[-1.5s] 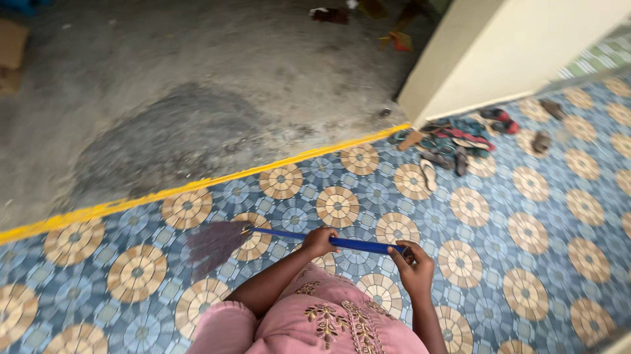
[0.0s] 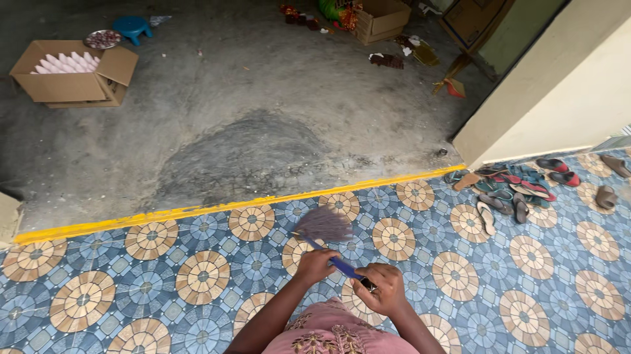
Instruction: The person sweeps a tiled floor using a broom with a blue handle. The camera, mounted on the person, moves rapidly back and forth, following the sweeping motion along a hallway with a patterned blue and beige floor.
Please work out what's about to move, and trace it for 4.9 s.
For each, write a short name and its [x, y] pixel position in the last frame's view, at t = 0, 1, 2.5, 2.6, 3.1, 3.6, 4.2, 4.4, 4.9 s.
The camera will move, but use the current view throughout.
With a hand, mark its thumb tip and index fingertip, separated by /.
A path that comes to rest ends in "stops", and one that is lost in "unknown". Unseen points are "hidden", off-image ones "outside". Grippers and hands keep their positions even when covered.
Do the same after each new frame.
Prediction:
string mop with blue handle: [317, 246] [243, 271] outside outside [536, 352] [402, 267] [246, 276] [224, 294] [264, 285]
left hand: [334, 268]/[339, 257] [309, 289]/[302, 272] outside outside outside [405, 297]/[410, 287] [301, 290]/[301, 280] [291, 300]/[287, 292] [329, 300]/[323, 285]
right hand: [352, 280]/[357, 273] [353, 286]/[356, 276] outside outside [522, 352]/[532, 350] [418, 303]/[421, 292] [342, 298]/[343, 286] [334, 300]/[335, 289] [377, 300]/[380, 290]

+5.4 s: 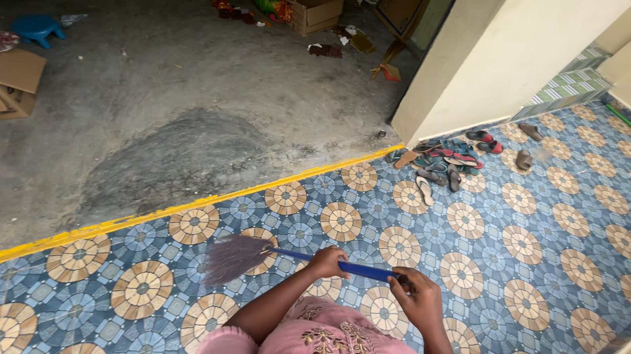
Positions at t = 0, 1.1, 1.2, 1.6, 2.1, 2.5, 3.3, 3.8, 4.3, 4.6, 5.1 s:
string mop with blue handle: [291, 254] [384, 255] [371, 260] [296, 310] outside outside outside [121, 267] [248, 196] [280, 210] [313, 234]
left hand: [348, 280]/[345, 260] [394, 279]/[396, 271] [383, 282]/[384, 273] [313, 314]/[313, 300] outside outside outside [206, 264]/[201, 251] [273, 242]/[278, 232] [282, 254]/[286, 244] [293, 271]/[300, 267]
right hand: [390, 278]/[395, 269] [405, 281]/[411, 276] [392, 287]/[398, 283] [325, 342]/[332, 337] outside outside [131, 329]/[129, 314] [224, 236]/[230, 226] [245, 240]/[258, 237] [239, 237]/[247, 240] [254, 255]/[264, 254]

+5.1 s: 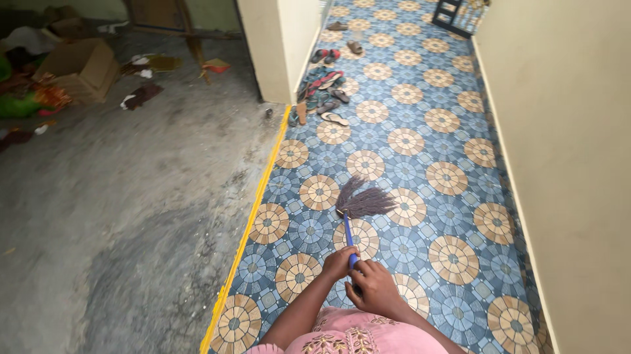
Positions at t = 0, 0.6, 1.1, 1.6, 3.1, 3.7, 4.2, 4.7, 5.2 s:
string mop with blue handle: [348, 226] [395, 235] [420, 237] [433, 242] [482, 298] [520, 199] [594, 180] [506, 143] [415, 126]
left hand: [356, 264]/[357, 256] [397, 265]/[398, 253] [430, 262]/[429, 254] [435, 263]/[435, 254] [471, 314]/[447, 298] [550, 253]/[546, 237] [586, 232]/[594, 226] [504, 180]/[506, 176] [427, 155]/[427, 152]
right hand: [347, 285]/[351, 276] [420, 279]/[421, 270] [485, 275]/[479, 273] [502, 281]/[499, 270] [530, 295]/[529, 287] [623, 267]/[629, 265] [611, 224]/[620, 227] [512, 164]/[521, 163] [457, 147]/[463, 141]

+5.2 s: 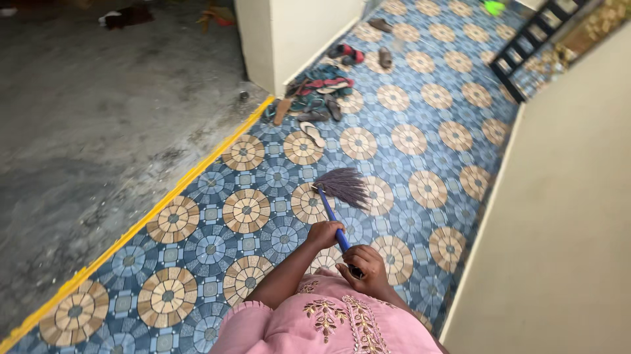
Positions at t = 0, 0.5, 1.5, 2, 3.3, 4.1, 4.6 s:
string mop with blue handle: [328, 206] [229, 223] outside outside outside [45, 185] [43, 188]
left hand: [341, 236]/[343, 232] [268, 241]/[266, 235] outside outside [64, 248]/[62, 237] [106, 212]/[107, 207] [100, 218]/[101, 211]
right hand: [337, 265]/[346, 262] [284, 281]/[285, 273] outside outside [78, 234]/[64, 229] [56, 235]/[53, 230] [35, 249]/[31, 243]

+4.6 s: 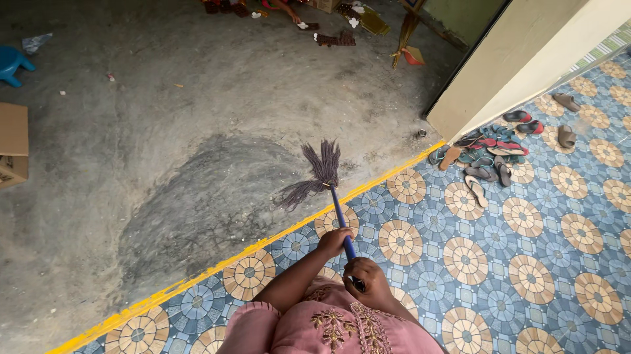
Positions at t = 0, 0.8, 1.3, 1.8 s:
string mop with blue handle: [336, 204] [369, 224] [373, 230] [326, 242]
left hand: [350, 243]/[354, 237] [381, 260]/[385, 255] [382, 266]/[386, 260] [335, 271]/[338, 267]
right hand: [344, 281]/[348, 275] [395, 309]/[395, 301] [402, 311]/[408, 296] [333, 326]/[329, 322]

